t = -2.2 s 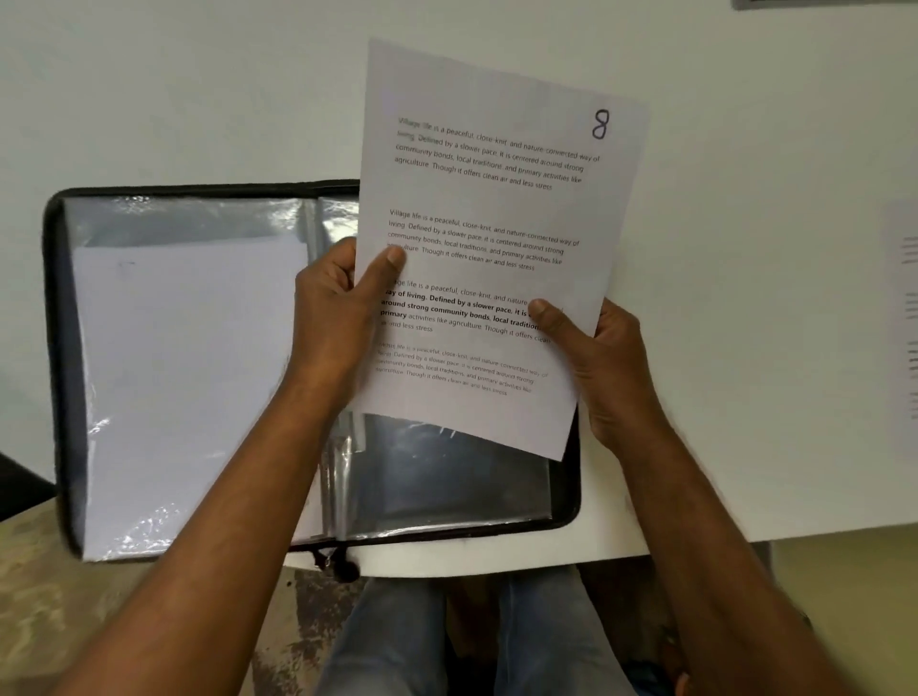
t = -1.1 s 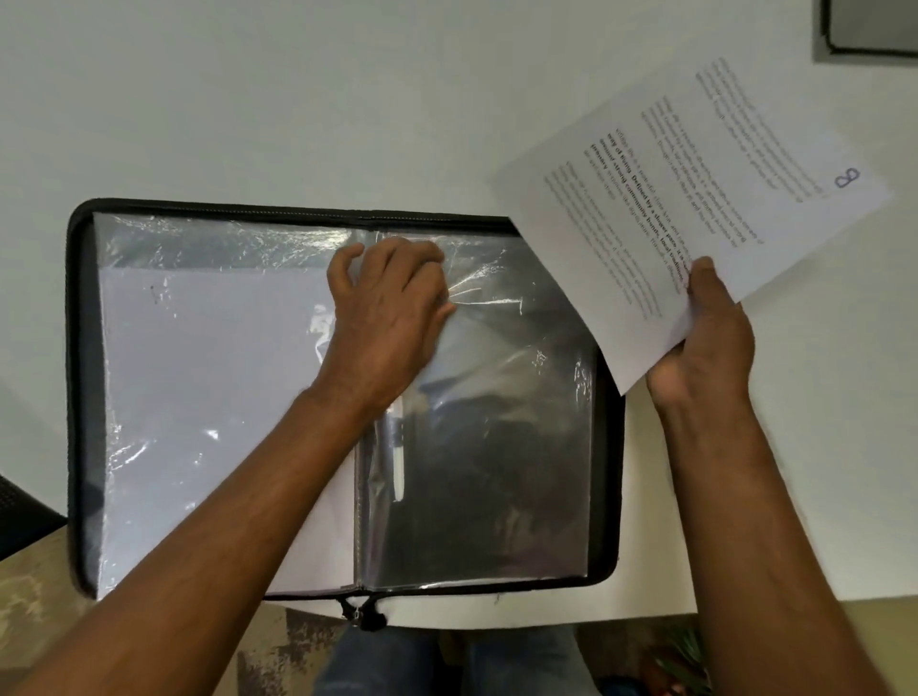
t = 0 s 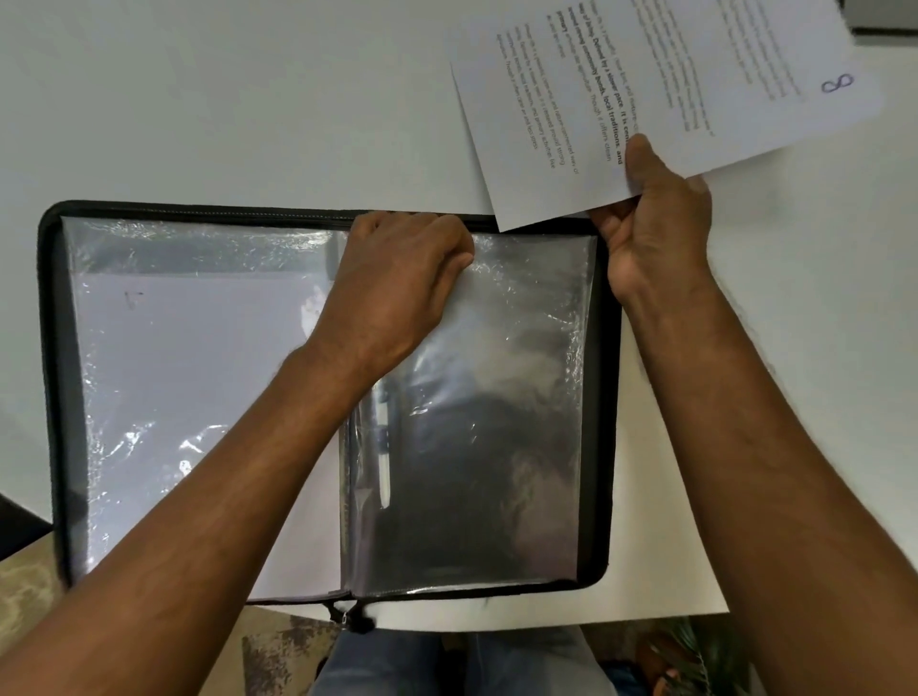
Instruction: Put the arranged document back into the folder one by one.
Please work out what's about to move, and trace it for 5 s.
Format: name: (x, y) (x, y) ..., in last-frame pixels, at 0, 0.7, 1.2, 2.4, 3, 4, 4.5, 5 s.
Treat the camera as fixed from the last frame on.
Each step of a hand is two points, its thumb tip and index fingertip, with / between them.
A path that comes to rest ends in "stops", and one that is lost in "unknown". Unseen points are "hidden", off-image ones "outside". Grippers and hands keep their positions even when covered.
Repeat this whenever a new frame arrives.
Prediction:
printed sheet numbered 8: (653, 79) (546, 104) (547, 114) (477, 228) (476, 300) (474, 388) (467, 426) (466, 431)
left hand: (462, 247)/(462, 259) (459, 231)/(459, 241) (392, 200)/(369, 240) (388, 177)/(390, 194) (391, 194)/(397, 194) (412, 225)/(398, 227) (408, 246)/(388, 238) (412, 247)/(390, 243)
right hand: (618, 150)/(631, 145) (575, 175)/(569, 147) (581, 174)/(572, 152) (547, 200)/(531, 182) (535, 173)/(530, 175) (508, 251)/(512, 250) (497, 296)/(496, 287) (486, 269)/(511, 289)

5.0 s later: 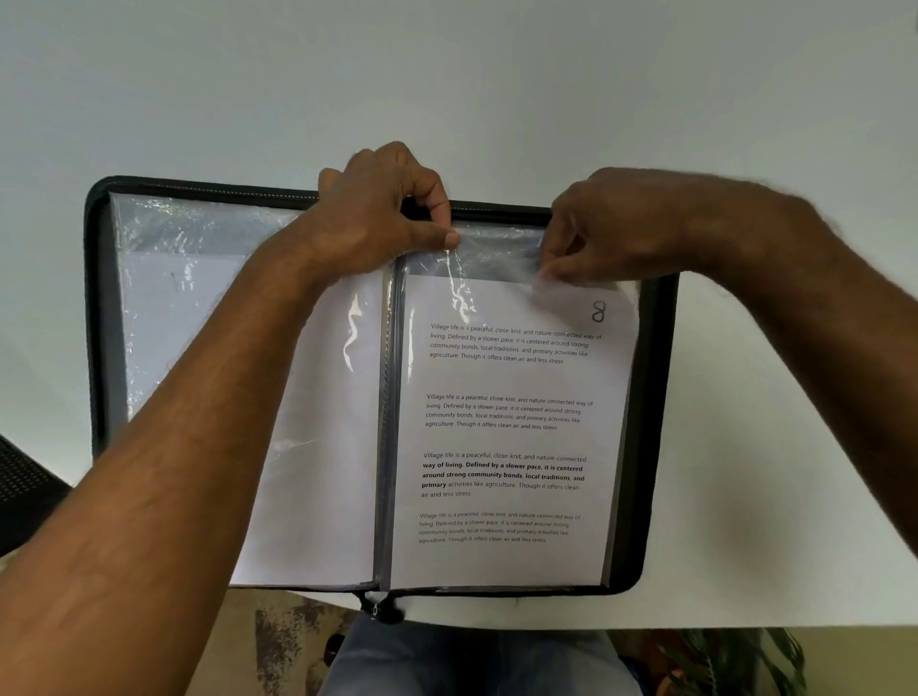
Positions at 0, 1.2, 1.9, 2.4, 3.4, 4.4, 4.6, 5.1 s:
printed sheet numbered 8: (511, 435) (496, 469) (262, 423) (263, 424) hidden hidden hidden hidden
clear plastic sleeve: (511, 409) (503, 450) (258, 403) (260, 407) hidden hidden hidden hidden
left hand: (460, 240)/(439, 235) (391, 431)/(390, 394) (148, 426)/(168, 405) (236, 449)/(132, 408) outside outside outside outside
right hand: (540, 268)/(565, 290) (543, 527)/(499, 417) (294, 541)/(287, 445) (349, 506)/(336, 440) outside outside outside outside

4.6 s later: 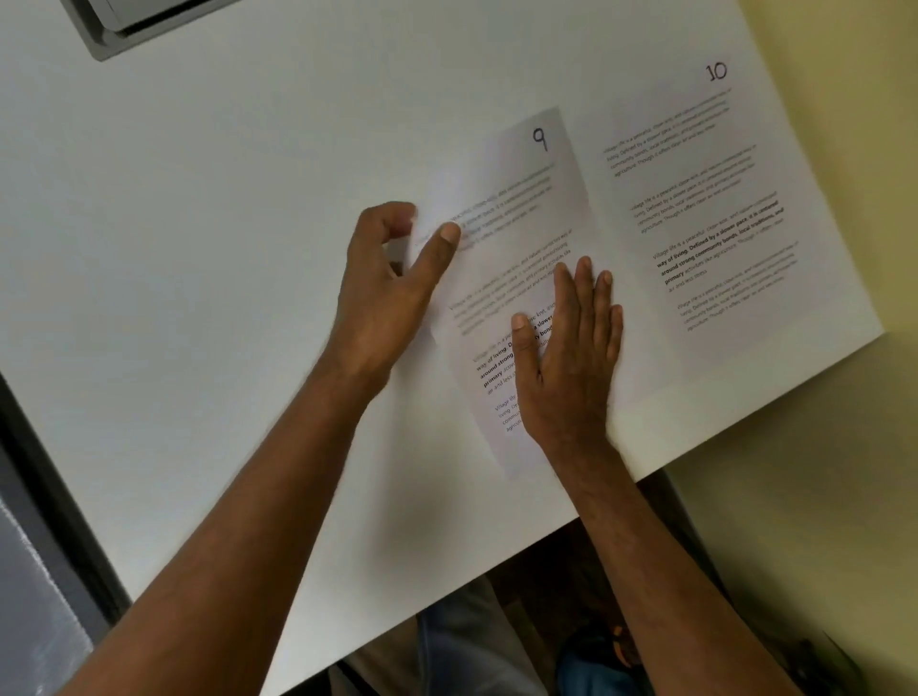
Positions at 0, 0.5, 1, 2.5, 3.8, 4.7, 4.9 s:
printed sheet numbered 9: (524, 294) (401, 342) (208, 395) outside outside outside outside
clear plastic sleeve: (29, 610) (29, 610) (29, 610) outside outside outside outside
left hand: (443, 229)/(406, 212) (359, 354)/(353, 315) (146, 428)/(154, 403) outside outside outside outside
right hand: (524, 315)/(569, 270) (443, 365)/(490, 314) (334, 371)/(385, 332) outside/(22, 392) outside outside outside

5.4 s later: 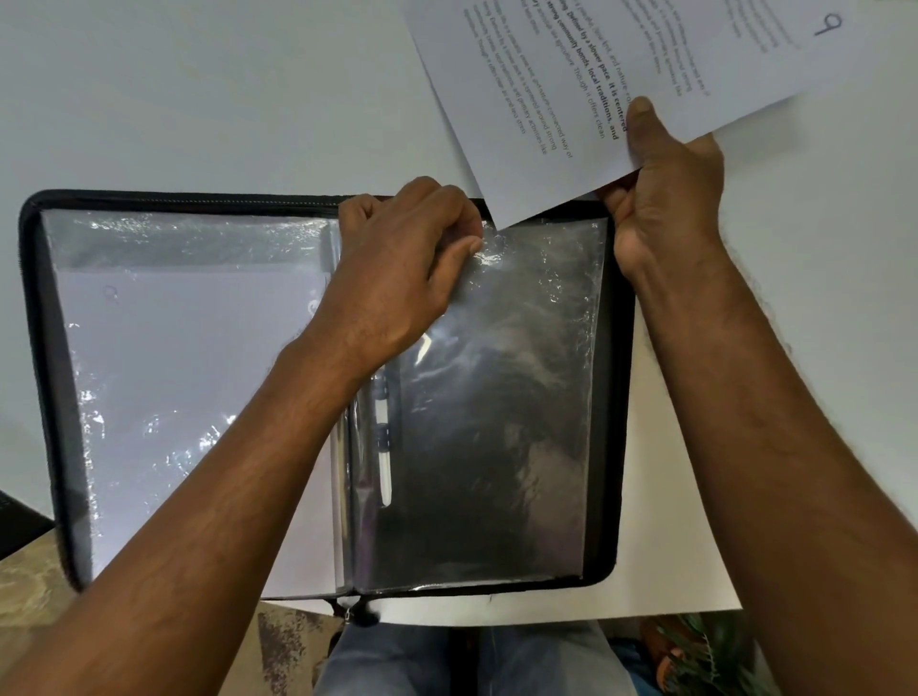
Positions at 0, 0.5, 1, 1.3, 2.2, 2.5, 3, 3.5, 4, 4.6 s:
printed sheet numbered 9: (624, 57) (548, 79) (534, 83) (531, 76) (538, 73) (508, 101) (484, 146) (479, 217) (476, 276) (473, 335)
left hand: (471, 232)/(474, 239) (467, 228)/(467, 232) (439, 217)/(422, 230) (383, 195)/(361, 224) (378, 176)/(368, 192) (376, 165)/(362, 198) (382, 168)/(341, 204) (389, 182)/(375, 183) (381, 169)/(374, 173) (380, 183)/(363, 194)
right hand: (621, 119)/(636, 113) (586, 140)/(588, 106) (575, 152)/(571, 116) (575, 148)/(569, 119) (593, 126)/(589, 92) (577, 133)/(570, 102) (563, 133)/(547, 128) (560, 132)/(543, 122) (548, 162)/(539, 167) (534, 180)/(532, 189)

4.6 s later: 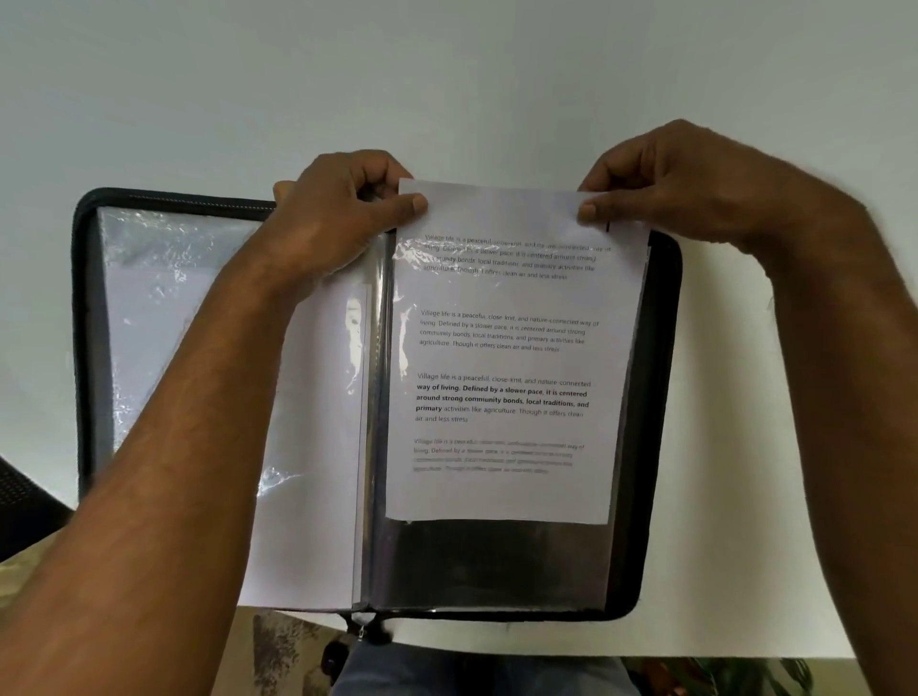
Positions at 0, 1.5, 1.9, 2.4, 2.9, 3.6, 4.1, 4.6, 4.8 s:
printed sheet numbered 9: (509, 356) (502, 454) (502, 454) (511, 473) (325, 507) (258, 445) (225, 458) stops
clear plastic sleeve: (502, 419) (498, 436) (511, 437) (516, 456) (316, 502) (253, 427) (228, 436) stops
left hand: (429, 200)/(410, 210) (441, 242)/(417, 241) (440, 296)/(409, 229) (445, 399)/(426, 346) (221, 349)/(303, 358) (144, 409)/(149, 439) (281, 426)/(213, 366) (542, 438)/(534, 371) (698, 413)/(688, 344)
right hand: (583, 206)/(579, 214) (545, 273)/(579, 302) (609, 311)/(665, 267) (588, 414)/(558, 402) (365, 425)/(317, 402) (311, 498)/(268, 444) (354, 491)/(358, 411) (595, 447)/(609, 395) (767, 437)/(793, 390)

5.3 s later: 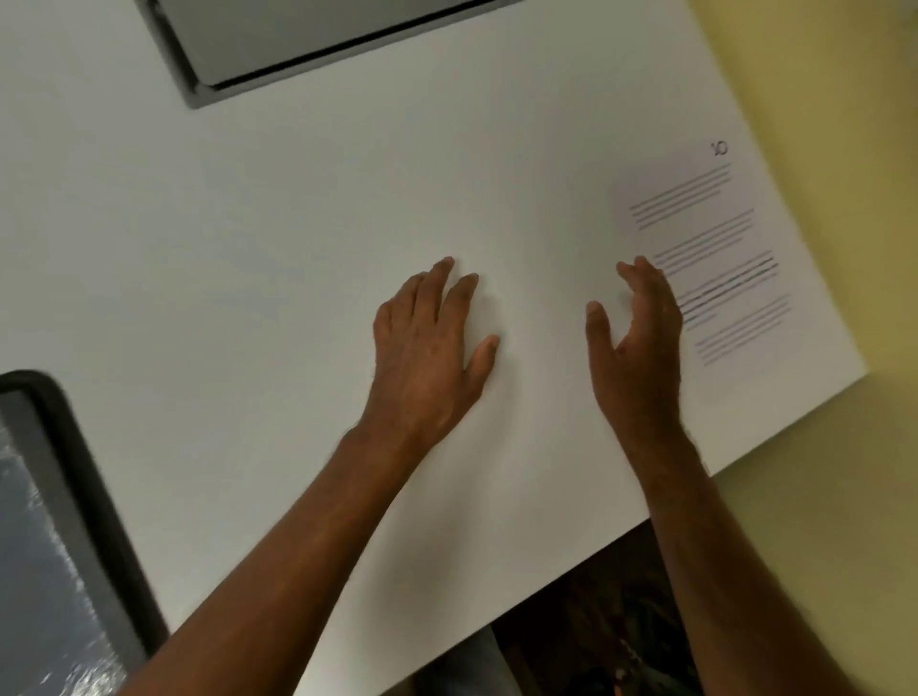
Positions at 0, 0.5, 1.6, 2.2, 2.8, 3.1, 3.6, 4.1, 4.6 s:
printed sheet numbered 10: (710, 261) (725, 232) (656, 226) (660, 222) (661, 200) (616, 201) (323, 301) outside outside
left hand: (493, 337)/(465, 281) (600, 280)/(578, 225) (613, 248)/(557, 164) (622, 215)/(563, 136) (603, 224)/(559, 181) (516, 242)/(521, 196) (234, 351)/(247, 311) outside outside
right hand: (598, 307)/(624, 267) (670, 256)/(707, 229) (696, 221)/(740, 224) (671, 238)/(727, 227) (694, 221)/(712, 224) (657, 252)/(674, 241) (432, 286)/(435, 283) (67, 441)/(76, 419) (36, 448)/(57, 416)

